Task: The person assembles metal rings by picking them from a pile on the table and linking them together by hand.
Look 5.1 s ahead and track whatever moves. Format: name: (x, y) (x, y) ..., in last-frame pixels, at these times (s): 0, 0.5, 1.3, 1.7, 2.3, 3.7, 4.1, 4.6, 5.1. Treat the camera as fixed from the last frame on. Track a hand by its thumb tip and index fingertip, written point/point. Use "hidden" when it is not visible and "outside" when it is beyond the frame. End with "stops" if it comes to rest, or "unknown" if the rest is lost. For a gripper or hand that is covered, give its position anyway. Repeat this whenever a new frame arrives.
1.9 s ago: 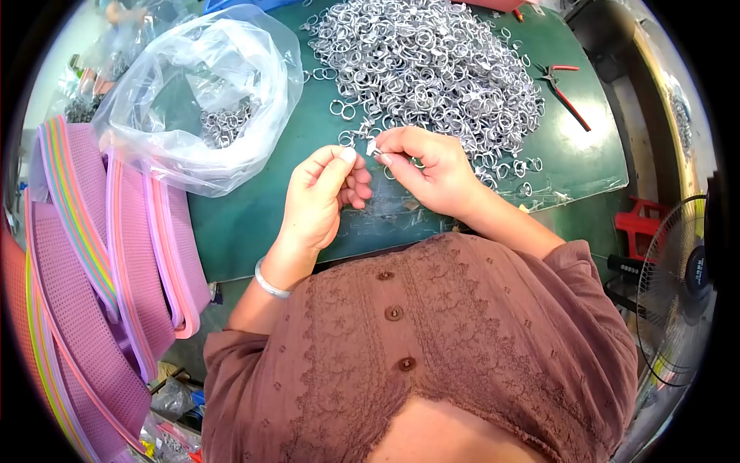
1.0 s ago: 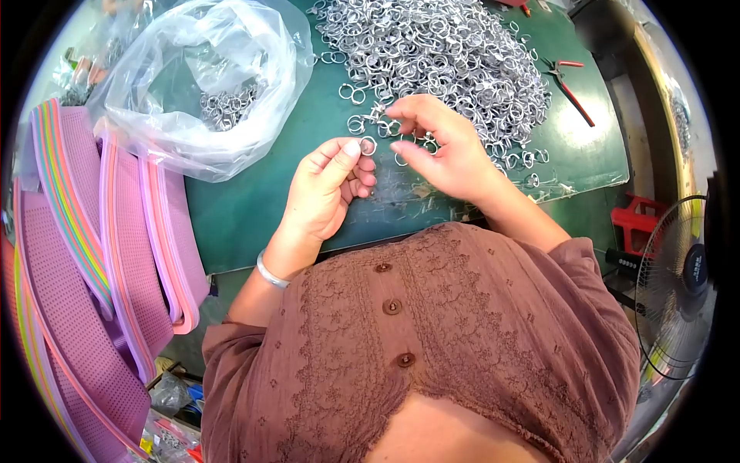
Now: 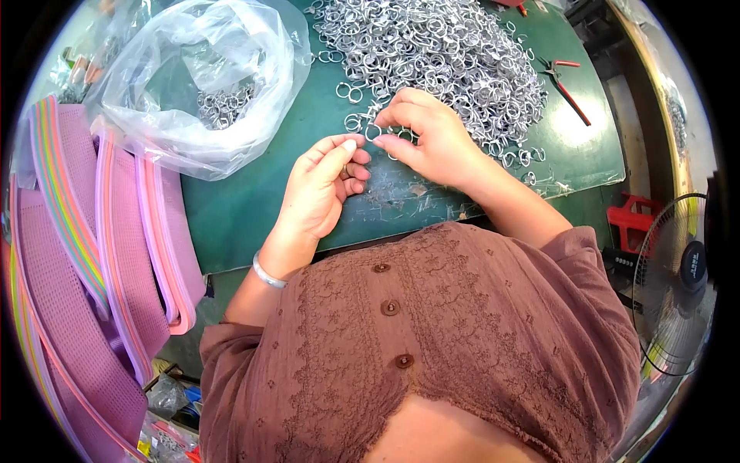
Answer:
bunch of silver metal rings: (346, 165) (354, 177) (352, 177) (350, 174) (353, 183) (350, 187) (350, 178) (354, 192) (353, 194)
silver metal ring: (372, 132) (372, 151) (370, 145) hidden hidden hidden hidden hidden hidden
silver metal ring: hidden hidden hidden (403, 148) (398, 142) (366, 148) (352, 161) hidden hidden
silver metal ring: hidden hidden hidden (395, 153) (395, 153) (395, 153) (395, 153) (383, 146) (375, 152)
left hand: (349, 144)/(360, 140) (363, 145)/(368, 159) (351, 144)/(367, 155) (354, 144)/(355, 152) (360, 155)/(369, 151) (358, 153)/(369, 147) (343, 160)/(362, 144) (368, 159)/(375, 156) (368, 160)/(372, 159)
right hand: (386, 139)/(385, 124) (384, 149)/(383, 145) (382, 147)/(382, 151) (398, 127)/(400, 123) (408, 149)/(407, 141) (406, 134)/(399, 122) (411, 150)/(403, 142) (387, 160)/(390, 145) (391, 161)/(387, 145)

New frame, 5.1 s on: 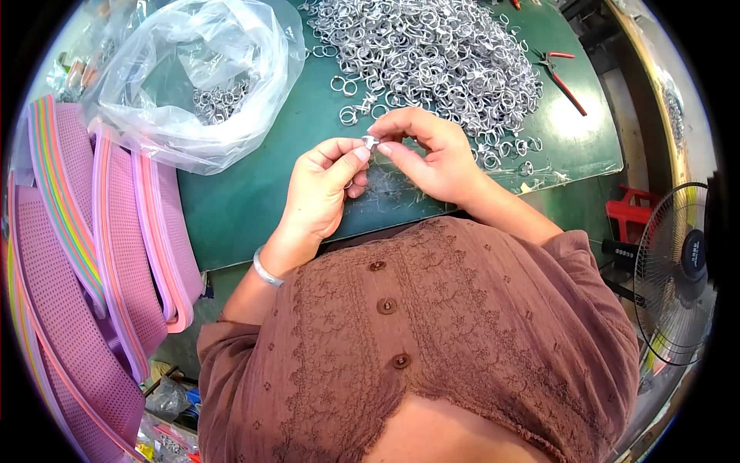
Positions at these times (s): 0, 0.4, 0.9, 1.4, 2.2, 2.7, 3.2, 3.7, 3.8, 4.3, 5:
bunch of silver metal rings: (349, 184) (350, 182) (351, 179) (343, 176) (341, 180) (325, 163) (325, 165) (334, 182) (338, 186) (333, 181) (341, 180)
silver metal ring: hidden hidden hidden hidden (354, 135) (351, 148) (355, 155) (354, 149) (353, 155) (340, 160) hidden
silver metal ring: hidden hidden hidden hidden (365, 111) (365, 111) (365, 111) (365, 111) (365, 111) (361, 126) (356, 150)
left hand: (363, 149)/(367, 148) (364, 151)/(367, 148) (356, 148)/(363, 145) (341, 149)/(347, 147) (350, 146)/(351, 142) (354, 148)/(353, 143) (354, 152)/(355, 143) (330, 144)/(345, 153) (336, 145)/(348, 153) (331, 154)/(343, 147) (339, 144)/(357, 151)
right hand: (386, 150)/(382, 134) (388, 151)/(382, 140) (384, 152)/(377, 142) (374, 102)/(371, 98) (366, 134)/(361, 130) (366, 148)/(363, 145) (364, 151)/(362, 155) (368, 153)/(367, 146) (367, 159)/(365, 152) (375, 111)/(368, 103) (377, 155)/(369, 143)

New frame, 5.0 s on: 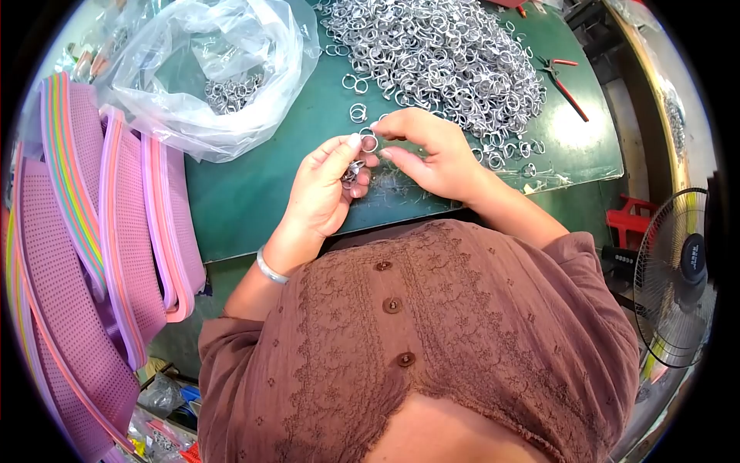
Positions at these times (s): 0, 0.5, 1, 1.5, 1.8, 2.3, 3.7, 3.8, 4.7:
bunch of silver metal rings: (351, 172) (355, 170) (348, 168) (339, 177) (348, 181) (349, 187) (338, 179) (338, 178) (349, 183)
silver metal ring: (368, 142) (359, 145) (346, 154) hidden hidden hidden hidden hidden hidden
silver metal ring: (367, 134) (367, 134) (367, 134) (360, 137) (367, 144) (372, 149) hidden hidden hidden
silver metal ring: (358, 112) (358, 112) (358, 112) (358, 112) (358, 112) (358, 112) (359, 113) (359, 114) (367, 142)
left hand: (351, 137)/(368, 144) (350, 139)/(370, 140) (336, 146)/(360, 144) (335, 142)/(348, 146) (349, 143)/(362, 151) (362, 152)/(364, 155) (336, 147)/(350, 149) (338, 146)/(353, 146) (355, 145)/(365, 144)
right hand: (388, 149)/(381, 136) (397, 140)/(392, 130) (384, 126)/(379, 115) (376, 140)/(372, 126) (378, 149)/(374, 135) (387, 150)/(377, 137) (370, 117)/(364, 112) (368, 120)/(363, 115) (379, 147)/(371, 138)

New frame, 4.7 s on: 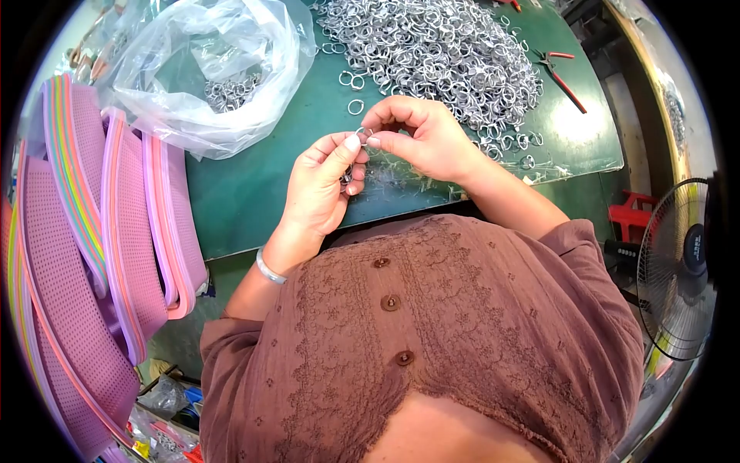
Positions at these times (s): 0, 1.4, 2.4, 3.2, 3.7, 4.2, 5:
bunch of silver metal rings: (346, 176) (340, 175) (339, 179) (337, 168) (336, 161) (344, 180) (346, 168)
silver metal ring: (355, 106) (368, 108) (362, 120) (360, 131) (365, 140) (350, 146) hidden
silver metal ring: hidden hidden hidden (387, 116) (387, 116) (387, 116) (367, 129)
left hand: (351, 138)/(361, 138) (344, 141)/(354, 143) (346, 143)/(357, 145) (358, 144)/(359, 141) (363, 152)/(361, 143) (352, 146)/(355, 139) (362, 143)/(365, 139)
right hand: (375, 140)/(367, 131) (375, 102)/(376, 94) (375, 121)/(370, 115) (402, 112)/(389, 99) (406, 111)/(397, 102) (398, 122)/(395, 106) (380, 132)/(372, 118)

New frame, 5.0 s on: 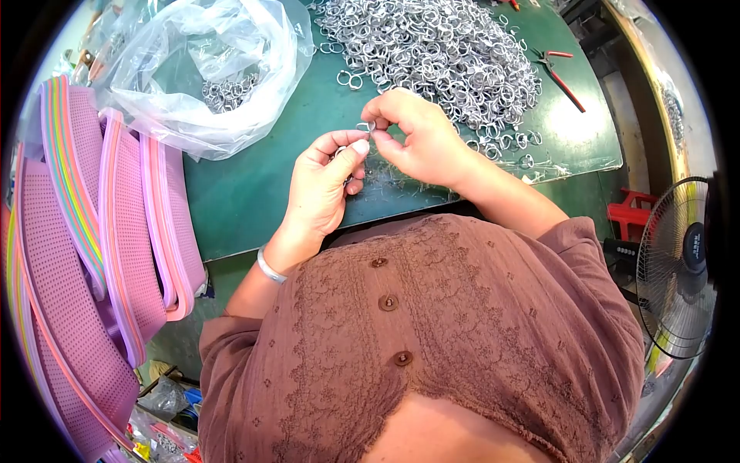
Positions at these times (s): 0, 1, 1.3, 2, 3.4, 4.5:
silver metal ring: hidden hidden hidden (392, 115) (364, 132) hidden
left hand: (360, 143)/(363, 139) (358, 143)/(362, 140) (358, 142)/(365, 138) (353, 143)/(362, 134) (355, 139)/(363, 138) (326, 129)/(350, 131)
right hand: (379, 132)/(371, 118) (376, 145)/(367, 123) (378, 143)/(368, 119) (419, 108)/(412, 95) (376, 132)/(371, 133) (359, 60)/(357, 65)

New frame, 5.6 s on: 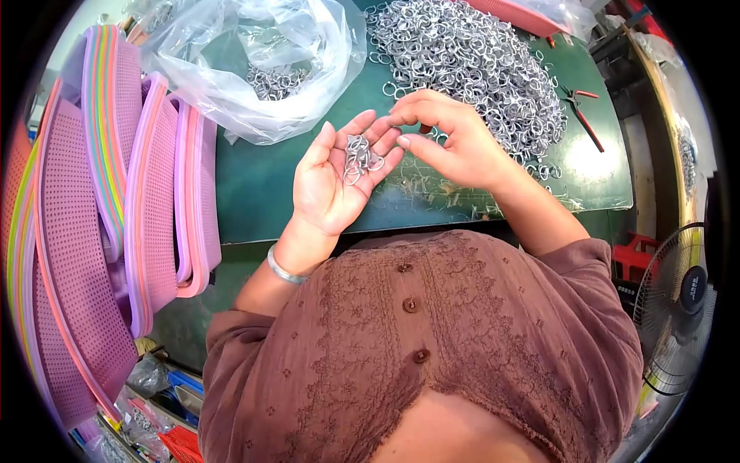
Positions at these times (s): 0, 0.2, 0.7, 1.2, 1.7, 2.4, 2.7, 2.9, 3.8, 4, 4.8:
bunch of silver metal rings: (361, 159) (363, 158) (370, 157) (372, 156) (373, 157) (374, 158) (382, 165) (386, 168) (382, 177) stops
right hand: (409, 140)/(396, 123) (414, 142)/(403, 126) (421, 142)/(415, 127) (422, 142)/(412, 127) (421, 145)/(413, 130) (418, 147)/(409, 134) (408, 141)/(394, 130) (405, 144)/(395, 136) stops

